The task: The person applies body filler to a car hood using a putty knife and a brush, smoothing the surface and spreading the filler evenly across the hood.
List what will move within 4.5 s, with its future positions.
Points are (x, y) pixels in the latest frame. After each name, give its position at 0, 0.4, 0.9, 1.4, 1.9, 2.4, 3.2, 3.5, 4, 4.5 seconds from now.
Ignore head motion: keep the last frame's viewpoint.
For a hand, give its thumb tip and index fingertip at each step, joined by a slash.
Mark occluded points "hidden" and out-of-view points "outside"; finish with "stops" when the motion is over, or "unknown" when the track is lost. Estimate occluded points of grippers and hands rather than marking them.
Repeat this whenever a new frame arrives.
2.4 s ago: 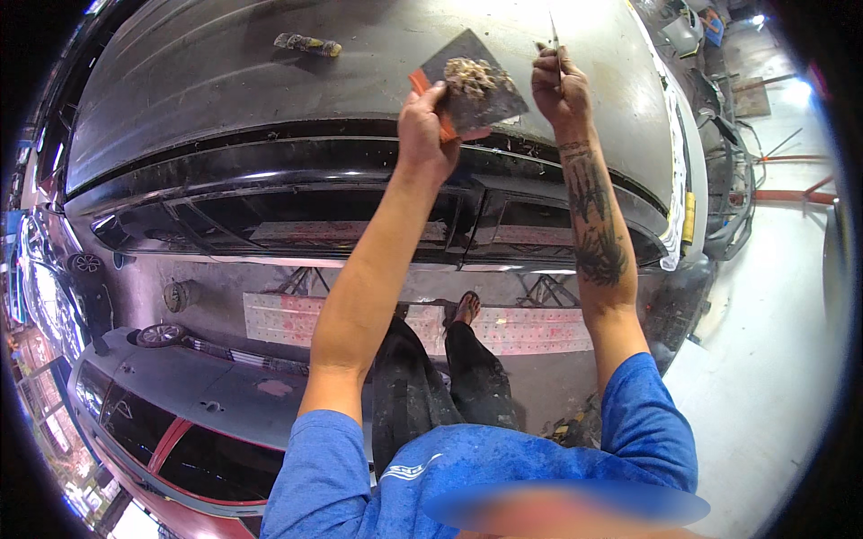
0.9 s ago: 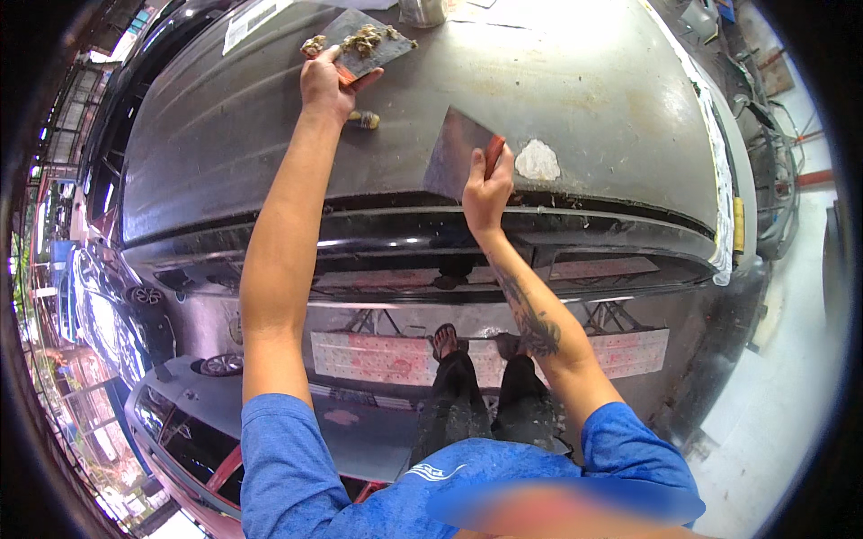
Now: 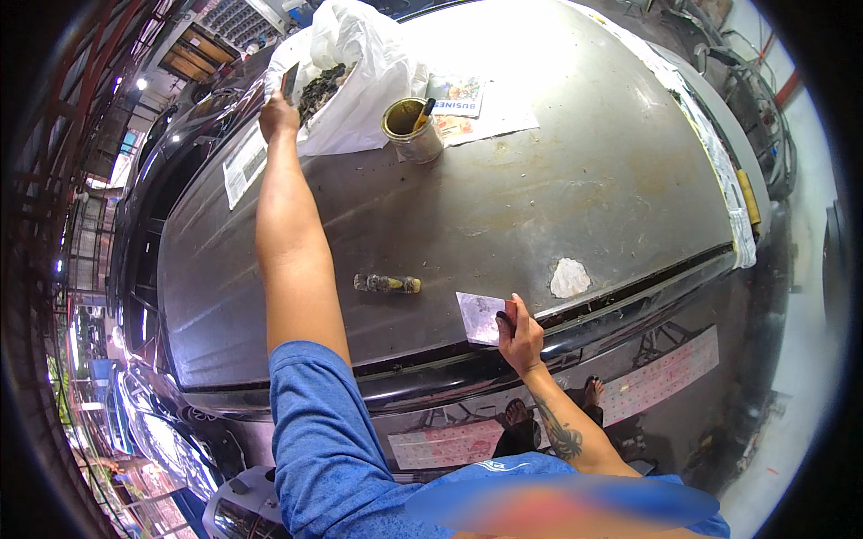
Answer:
metal putty scraper with orange handle: (289, 82) (285, 78) (259, 107) (349, 289) (440, 369) (458, 361) (338, 312) (348, 301) (350, 308) (340, 308)
metal putty scraper with orange handle: (484, 318) (484, 318) (485, 316) (512, 292) (519, 348) (531, 349) (373, 61) (348, 52) (336, 48) (550, 141)
left hand: (286, 104)/(282, 97) (272, 91)/(271, 91) (263, 117)/(264, 120) (363, 300)/(359, 284) (459, 385)/(444, 366) (469, 386)/(477, 374) (329, 324)/(330, 325) (346, 314)/(346, 323) (348, 320)/(344, 328) (336, 319)/(337, 326)
right hand: (499, 317)/(517, 292) (500, 315)/(516, 292) (498, 312)/(514, 294) (521, 292)/(534, 284) (534, 346)/(546, 326) (543, 348)/(553, 331) outside outside (329, 20)/(337, 9) (558, 124)/(568, 121)

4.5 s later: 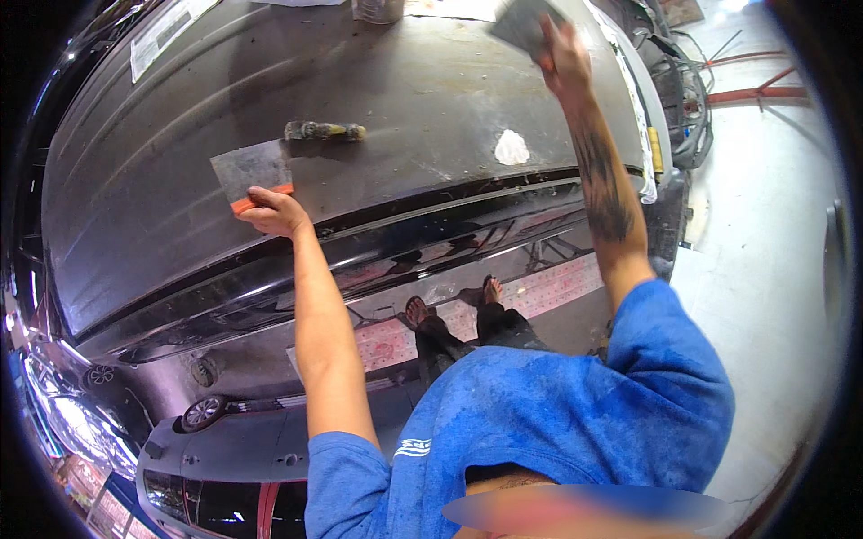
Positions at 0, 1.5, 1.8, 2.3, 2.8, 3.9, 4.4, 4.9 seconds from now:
metal putty scraper with orange handle: (254, 174) (453, 132) (430, 137) (428, 131) (376, 172) (373, 175) (396, 164) (436, 141)
metal putty scraper with orange handle: (526, 27) (509, 138) (528, 107) (544, 138) (571, 111) (462, 147) (492, 91) (525, 117)
left hand: (250, 187)/(248, 199) (449, 120)/(435, 111) (412, 127)/(417, 122) (407, 134)/(407, 133) (356, 182)/(349, 190) (359, 190)/(351, 199) (368, 176)/(369, 173) (403, 151)/(403, 138)
right hand: (540, 16)/(547, 18) (521, 132)/(523, 120) (533, 115)/(533, 102) (546, 143)/(544, 134) (580, 105)/(580, 103) (474, 134)/(474, 129) (502, 99)/(501, 101) (544, 131)/(540, 122)

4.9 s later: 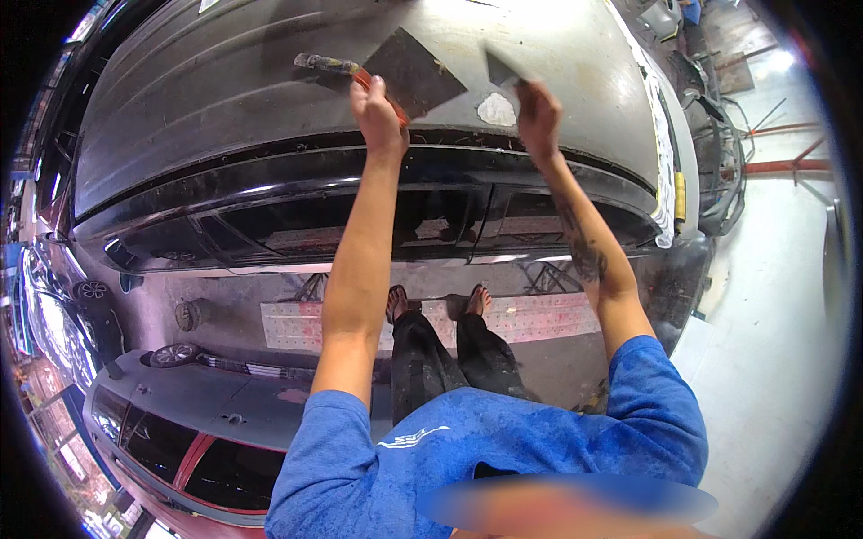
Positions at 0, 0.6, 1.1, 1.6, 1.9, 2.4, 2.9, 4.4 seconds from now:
metal putty scraper with orange handle: (411, 77) (429, 56) (331, 42) outside outside outside (297, 13) (268, 107)
metal putty scraper with orange handle: (503, 69) (459, 117) (466, 104) (430, 70) (428, 75) (429, 75) (434, 69) outside
left hand: (379, 80)/(382, 70) (399, 60)/(406, 55) (310, 51)/(312, 48) outside outside outside (295, 24)/(292, 27) (265, 118)/(262, 126)
right hand: (522, 85)/(518, 76) (476, 100)/(461, 103) (475, 101)/(479, 115) (433, 76)/(451, 81) (432, 79)/(449, 88) (432, 78)/(449, 88) (439, 72)/(454, 84) outside

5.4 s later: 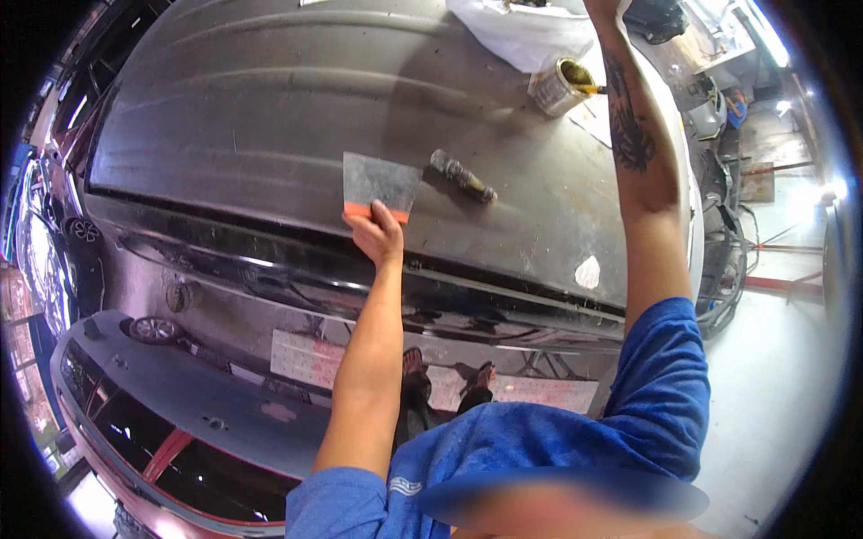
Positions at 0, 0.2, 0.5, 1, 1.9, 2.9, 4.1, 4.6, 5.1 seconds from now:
metal putty scraper with orange handle: (379, 186) (381, 183) (374, 175) (393, 197) (369, 162) (369, 161) (358, 151) stops
metal putty scraper with orange handle: (569, 56) (561, 44) (461, 153) (453, 197) (408, 154) (408, 152) (401, 149) stops
yellow paintbrush with black tip: (589, 89) (589, 89) (589, 89) (585, 82) (578, 72) (609, 94) (623, 285) (607, 284) (613, 287)
left hand: (376, 200)/(352, 206) (377, 196)/(356, 204) (367, 188)/(353, 187) (415, 221)/(409, 220) (392, 178)/(370, 191) (394, 178)/(374, 190) (386, 172)/(364, 186) (388, 172)/(368, 185) (386, 171)/(359, 183)
right hand: outside (561, 25)/(562, 27) (484, 161)/(477, 162) (456, 212)/(451, 216) (569, 59)/(581, 71) (633, 108)/(627, 107) (643, 293)/(641, 289) (625, 289)/(624, 286) (636, 292)/(634, 289)

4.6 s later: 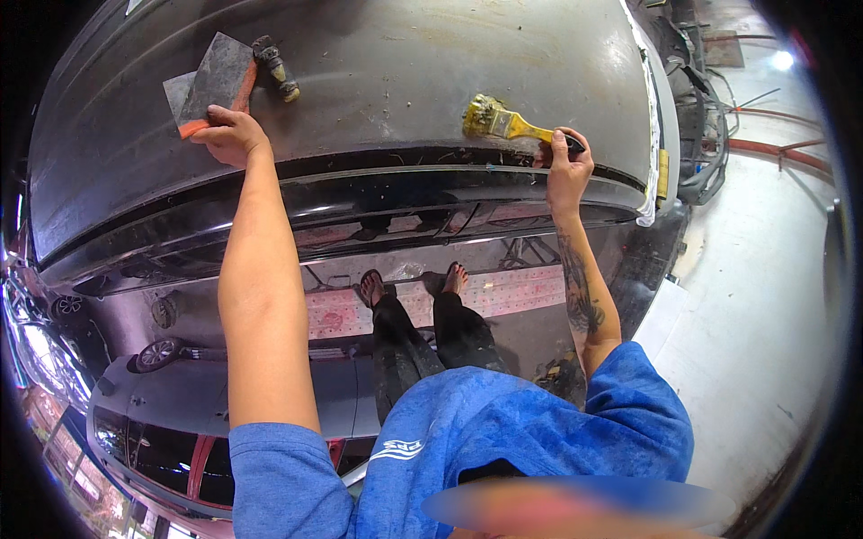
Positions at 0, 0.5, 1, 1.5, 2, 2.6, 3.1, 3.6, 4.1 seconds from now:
yellow paintbrush with black tip: (519, 127) (532, 129) (527, 128) (543, 136) (555, 124) (467, 123) (475, 127) (493, 143) (486, 140)
right hand: (557, 131)/(556, 130) (574, 133)/(572, 132) (569, 130)/(568, 128) (581, 137)/(578, 135) (592, 126)/(590, 125) (457, 139)/(461, 129) (482, 164)/(472, 150) (522, 193)/(502, 175) (522, 197)/(498, 176)

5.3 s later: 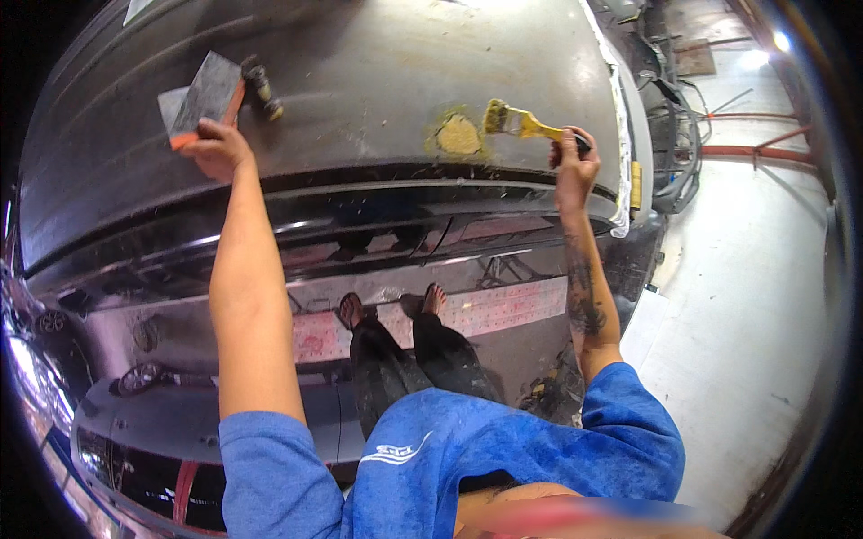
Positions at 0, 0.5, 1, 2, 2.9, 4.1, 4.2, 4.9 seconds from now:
yellow paintbrush with black tip: (530, 125) (479, 139) (505, 134) (507, 140) (513, 140) (495, 147) (518, 145) (488, 140)
right hand: (564, 131)/(561, 130) (491, 164)/(492, 148) (509, 172)/(520, 157) (512, 175)/(522, 158) (519, 174)/(530, 160) (536, 154)/(532, 154) (552, 147)/(546, 146) (526, 134)/(522, 136)

